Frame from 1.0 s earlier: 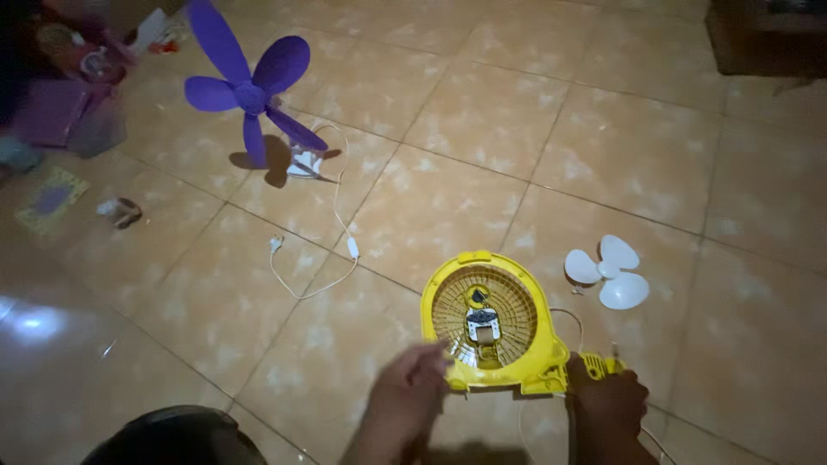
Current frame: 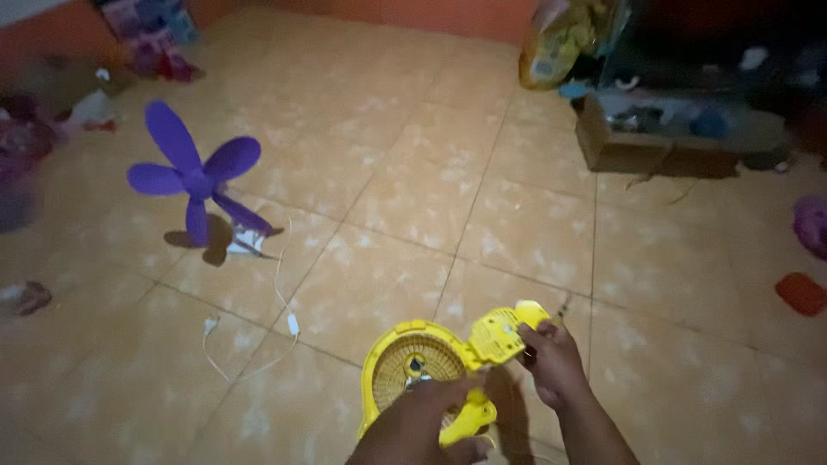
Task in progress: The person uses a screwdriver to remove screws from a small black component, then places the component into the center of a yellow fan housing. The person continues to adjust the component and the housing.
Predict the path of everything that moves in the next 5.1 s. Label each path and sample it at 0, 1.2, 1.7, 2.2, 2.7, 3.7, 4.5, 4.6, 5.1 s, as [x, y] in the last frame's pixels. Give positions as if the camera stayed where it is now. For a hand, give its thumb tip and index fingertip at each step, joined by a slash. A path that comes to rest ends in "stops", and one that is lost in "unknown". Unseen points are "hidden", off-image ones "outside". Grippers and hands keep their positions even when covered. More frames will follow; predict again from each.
yellow slotted motor cover: [501, 333] [437, 330] [432, 320] [417, 289] [421, 304] [443, 322] [417, 311] [416, 332] [421, 378]
small screwdriver: [561, 314] [531, 331] [516, 334] [511, 300] [515, 311] [522, 335] [487, 310] [477, 327] [454, 373]
left hand: [464, 455]/[469, 383] [391, 325]/[448, 325] [380, 290]/[404, 272] [373, 290]/[359, 248] [338, 285]/[391, 271] [417, 342]/[459, 349] [388, 325]/[391, 306] [392, 350]/[391, 334] [401, 389]/[402, 365]
right hand: [523, 328]/[527, 327] [483, 333]/[469, 323] [463, 342]/[450, 309] [473, 314]/[453, 297] [479, 340]/[465, 317] [465, 330]/[456, 313] [444, 321]/[445, 302] [446, 342]/[448, 329] [442, 387]/[454, 401]

